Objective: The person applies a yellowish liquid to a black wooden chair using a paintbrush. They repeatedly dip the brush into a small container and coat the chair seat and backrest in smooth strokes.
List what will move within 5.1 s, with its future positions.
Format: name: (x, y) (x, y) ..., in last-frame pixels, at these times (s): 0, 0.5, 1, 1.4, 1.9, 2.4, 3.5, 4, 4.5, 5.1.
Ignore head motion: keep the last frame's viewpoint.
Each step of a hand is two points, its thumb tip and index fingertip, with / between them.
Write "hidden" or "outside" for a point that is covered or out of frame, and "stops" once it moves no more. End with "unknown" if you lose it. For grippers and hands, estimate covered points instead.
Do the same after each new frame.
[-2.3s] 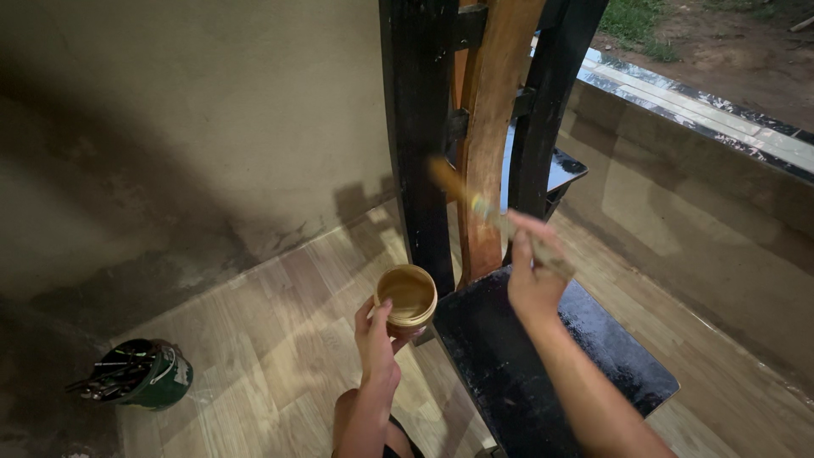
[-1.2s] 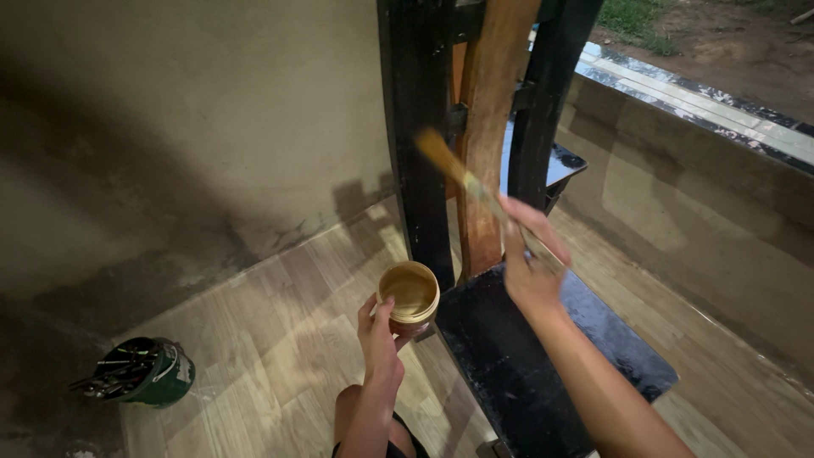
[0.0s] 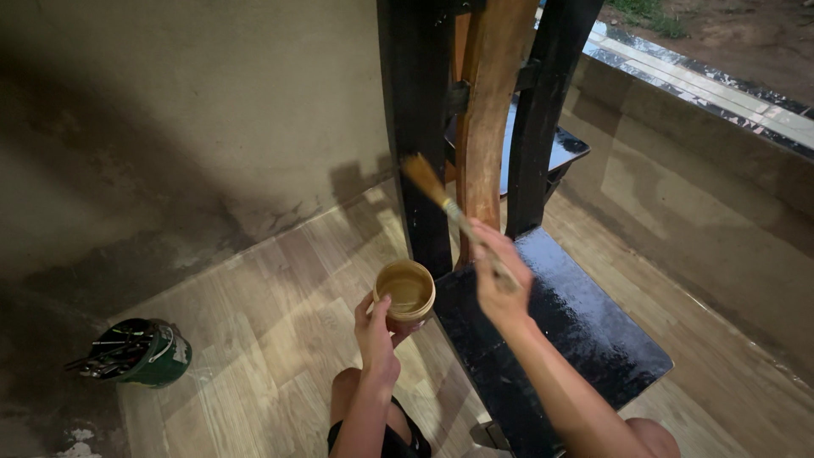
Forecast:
wooden-handled paintbrush: (462, 221) (454, 292) (499, 246) (442, 213) (469, 267) (479, 151) (497, 146) (513, 148) (502, 264) (496, 273)
small gold open jar: (404, 295) (400, 304) (405, 301) (404, 301) (401, 299) (413, 267) (419, 277) (417, 275) (425, 275) (428, 276)
left hand: (386, 297)/(377, 293) (381, 303)/(373, 301) (386, 301)/(377, 298) (385, 303)/(375, 299) (382, 301)/(374, 297) (394, 270)/(383, 264) (398, 280)/(387, 275) (397, 278)/(389, 272) (407, 277)/(394, 269) (409, 278)/(397, 272)
right hand: (478, 247)/(474, 232) (464, 298)/(463, 290) (520, 256)/(514, 244) (454, 228)/(446, 212) (484, 268)/(476, 259) (493, 167)/(488, 152) (508, 160)/(509, 139) (524, 166)/(523, 151) (523, 267)/(512, 256) (511, 272)/(501, 263)

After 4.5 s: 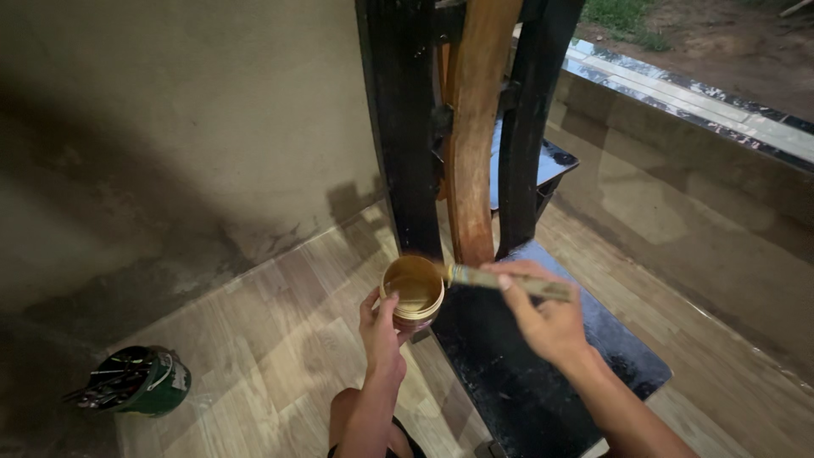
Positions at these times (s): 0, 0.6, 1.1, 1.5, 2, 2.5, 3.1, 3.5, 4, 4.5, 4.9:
wooden-handled paintbrush: (483, 279) (477, 287) (522, 230) (481, 187) (487, 189) (493, 183) (523, 170) (508, 158) (505, 151) (494, 153) (497, 168)
right hand: (503, 280)/(492, 270) (492, 286)/(483, 277) (553, 237)/(542, 231) (499, 192)/(493, 184) (510, 193)/(502, 185) (518, 188)/(511, 184) (554, 179)/(548, 172) (535, 169)/(528, 163) (529, 164)/(522, 157) (510, 165)/(505, 154) (523, 173)/(513, 166)

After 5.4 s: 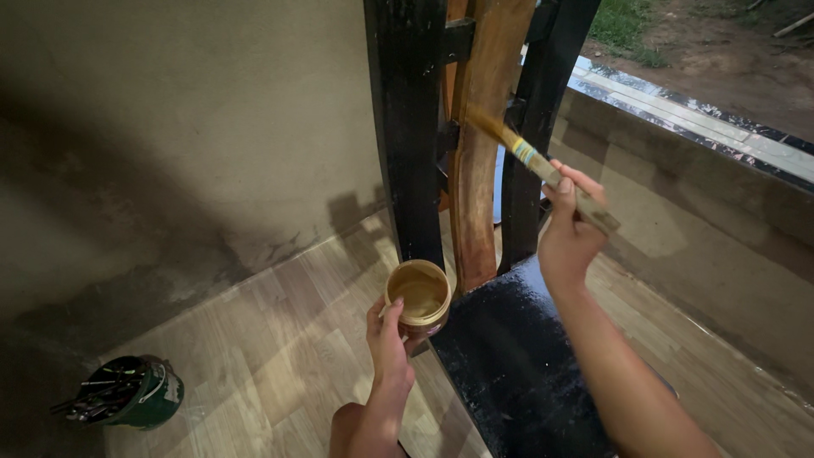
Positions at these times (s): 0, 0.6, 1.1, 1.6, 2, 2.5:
wooden-handled paintbrush: (541, 167) (503, 223) (490, 184) (537, 118) (478, 216) (542, 273)
small gold open jar: (417, 296) (419, 295) (427, 282) (428, 284) (427, 290) (429, 304)
left hand: (397, 301)/(387, 295) (399, 298)/(388, 294) (406, 285)/(393, 279) (410, 287)/(393, 285) (408, 292)/(397, 287) (411, 303)/(397, 300)
right hand: (567, 181)/(560, 169) (514, 228)/(505, 219) (500, 197)/(494, 191) (555, 154)/(553, 137) (489, 235)/(484, 222) (561, 269)/(552, 264)

